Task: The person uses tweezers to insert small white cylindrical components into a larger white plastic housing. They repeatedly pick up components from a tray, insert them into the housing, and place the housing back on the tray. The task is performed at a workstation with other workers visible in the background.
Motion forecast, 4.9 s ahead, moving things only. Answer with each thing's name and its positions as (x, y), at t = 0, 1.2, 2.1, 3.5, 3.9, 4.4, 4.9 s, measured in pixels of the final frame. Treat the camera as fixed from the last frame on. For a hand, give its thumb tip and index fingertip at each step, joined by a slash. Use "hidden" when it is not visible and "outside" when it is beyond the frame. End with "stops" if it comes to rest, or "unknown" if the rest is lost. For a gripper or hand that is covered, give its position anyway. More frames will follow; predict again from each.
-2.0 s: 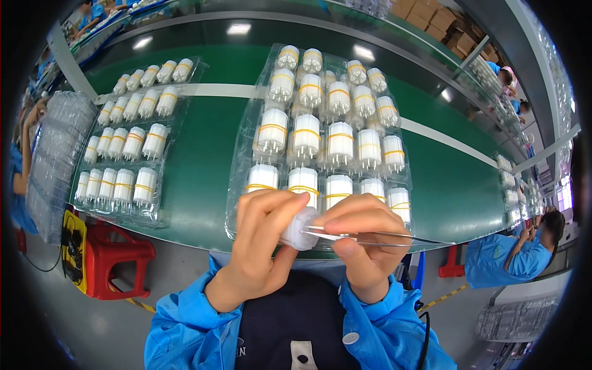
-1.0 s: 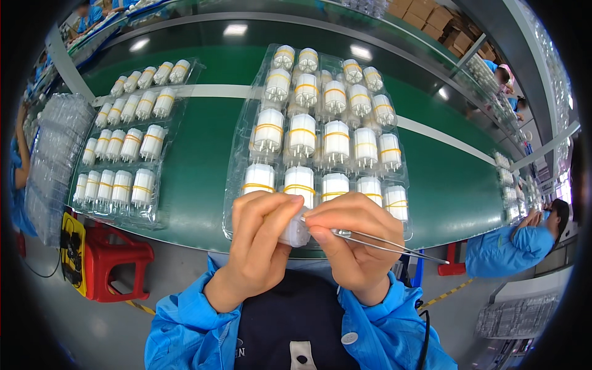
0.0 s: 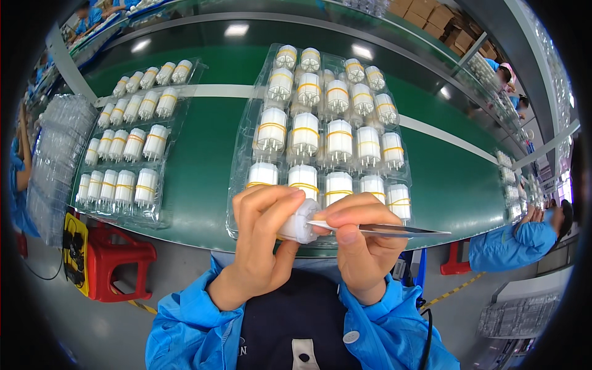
left hand: (291, 233)/(299, 194) (294, 245)/(302, 199) (291, 242)/(302, 202) (292, 232)/(301, 189) (292, 233)/(300, 190) (292, 233)/(301, 188) (299, 240)/(304, 191)
right hand: (331, 229)/(330, 218) (326, 231)/(325, 220) (325, 224)/(326, 213) (339, 228)/(336, 215) (340, 226)/(334, 214) (320, 231)/(321, 219) (329, 233)/(330, 217)

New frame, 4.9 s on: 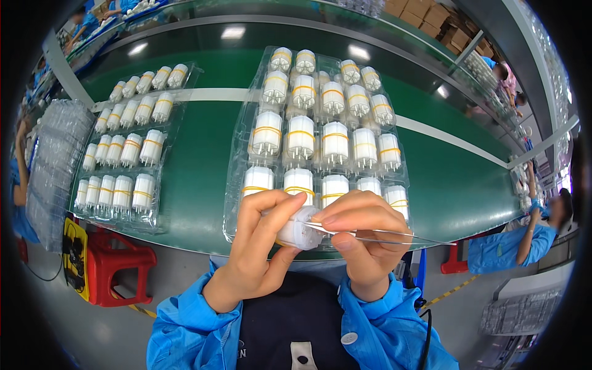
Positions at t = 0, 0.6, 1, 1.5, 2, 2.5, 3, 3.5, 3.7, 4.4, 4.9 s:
metal tweezers with white tips: (376, 236) (379, 224) (379, 218) (379, 235) (373, 239) (372, 230) (370, 226) (370, 227) (370, 229) stops
left hand: (295, 244)/(300, 195) (290, 244)/(298, 201) (291, 247)/(299, 204) (288, 238)/(299, 202) (296, 233)/(288, 184) (293, 230)/(298, 189) (287, 230)/(300, 189) (291, 228)/(298, 188) (289, 230)/(299, 187) (291, 229)/(302, 186) (294, 237)/(299, 192)
right hand: (325, 237)/(325, 221) (327, 227)/(327, 217) (336, 222)/(331, 216) (317, 230)/(315, 220) (317, 244)/(318, 224) (322, 231)/(323, 217) (324, 229)/(324, 214) (319, 230)/(321, 217) (317, 231)/(320, 218) (314, 229)/(317, 216) (318, 232)/(319, 214)

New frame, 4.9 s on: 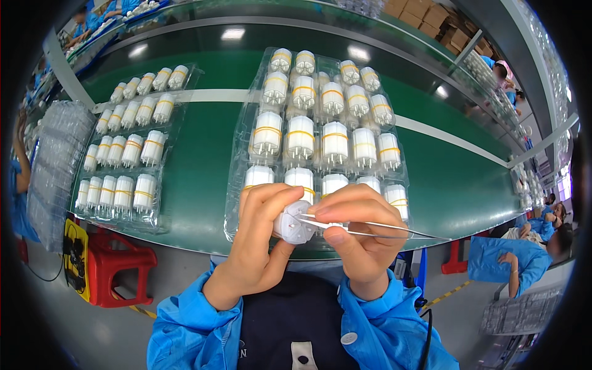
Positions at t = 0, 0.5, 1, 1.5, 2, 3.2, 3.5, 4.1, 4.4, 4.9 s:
metal tweezers with white tips: (372, 229) (368, 229) (373, 222) (379, 221) (389, 238) (409, 252) (444, 317) (449, 178) stops
rubber-banded bundle of white components: (296, 223) (296, 223) (295, 224) (299, 227) (301, 217) (278, 211) (276, 208) (324, 51) (326, 57) (328, 67)
rubber-banded bundle of white components: (350, 72) (350, 72) (350, 72) (350, 72) (350, 72) (350, 72) (350, 72) (350, 72) (350, 72) (368, 67)
left hand: (294, 236)/(299, 190) (293, 235)/(300, 192) (291, 237)/(300, 194) (289, 234)/(302, 198) (299, 233)/(299, 183) (302, 232)/(278, 181) (295, 231)/(276, 177) (331, 60)/(319, 47) (336, 64)/(320, 54) (365, 77)/(369, 57)
right hand: (318, 230)/(319, 213) (315, 228)/(314, 214) (318, 220)/(319, 209) (318, 226)/(318, 215) (334, 238)/(337, 217) (381, 279)/(410, 237) (429, 358)/(464, 298) (427, 160)/(436, 147) (427, 165)/(435, 153) (427, 163)/(433, 153)

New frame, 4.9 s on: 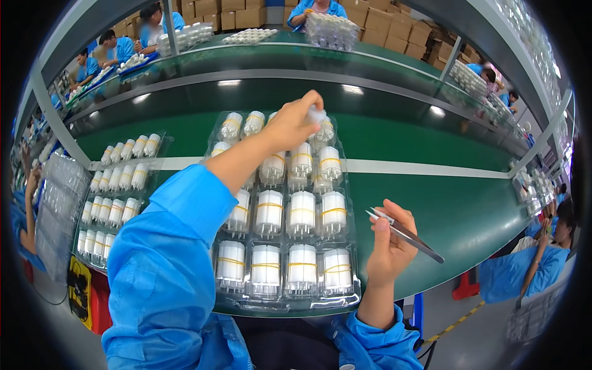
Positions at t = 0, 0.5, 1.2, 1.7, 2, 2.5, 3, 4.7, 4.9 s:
metal tweezers with white tips: (405, 234) (400, 284) (278, 316) (276, 314) (278, 325) (271, 319) (279, 305) (271, 307) (273, 301)
rubber-banded bundle of white components: (315, 117) (218, 266) (242, 285) (238, 284) (240, 284) (238, 294) (239, 292) (233, 284) (234, 283)
left hand: (316, 128)/(318, 105) (227, 290)/(214, 235) (245, 299)/(231, 261) (241, 296)/(229, 260) (239, 298)/(233, 261) (241, 310)/(237, 267) (239, 308)/(236, 267) (241, 295)/(223, 262) (239, 293)/(224, 262)
right hand: (379, 217)/(387, 203) (391, 280)/(385, 254) (236, 311)/(237, 296) (239, 305)/(234, 296) (233, 308)/(230, 299) (233, 314)/(230, 299) (239, 300)/(234, 293) (233, 299)/(232, 288) (234, 296)/(233, 285)

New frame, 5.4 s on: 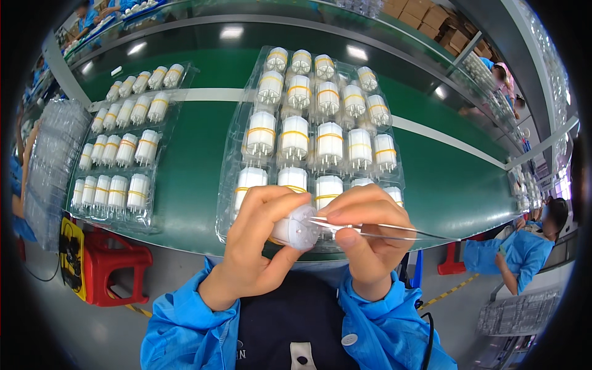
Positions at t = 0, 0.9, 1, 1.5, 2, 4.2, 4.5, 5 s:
left hand: (297, 242)/(305, 196) (300, 243)/(304, 198) (299, 243)/(305, 197) (297, 244)/(306, 198) (295, 237)/(305, 196) (297, 229)/(296, 194) stops

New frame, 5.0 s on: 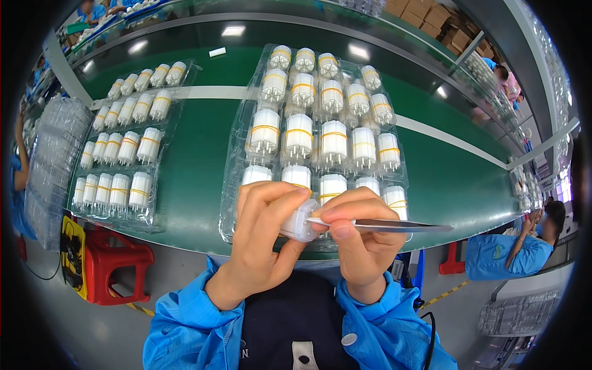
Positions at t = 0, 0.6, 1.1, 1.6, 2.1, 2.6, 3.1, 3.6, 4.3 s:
metal tweezers with white tips: (377, 226) (382, 228) (382, 225) (383, 221) (381, 248) (379, 236) stops
left hand: (303, 229)/(306, 191) (309, 239)/(309, 196) (310, 237)/(307, 196) (306, 235)/(306, 195) (315, 236)/(298, 199) (304, 230)/(306, 187) (298, 227)/(306, 185) stops
right hand: (324, 227)/(325, 213) (329, 227)/(330, 211) (332, 223)/(332, 209) (328, 218)/(329, 207) (330, 245)/(332, 226) (325, 233)/(328, 215) (324, 225)/(325, 211) (325, 223)/(327, 211) (316, 222)/(319, 208)

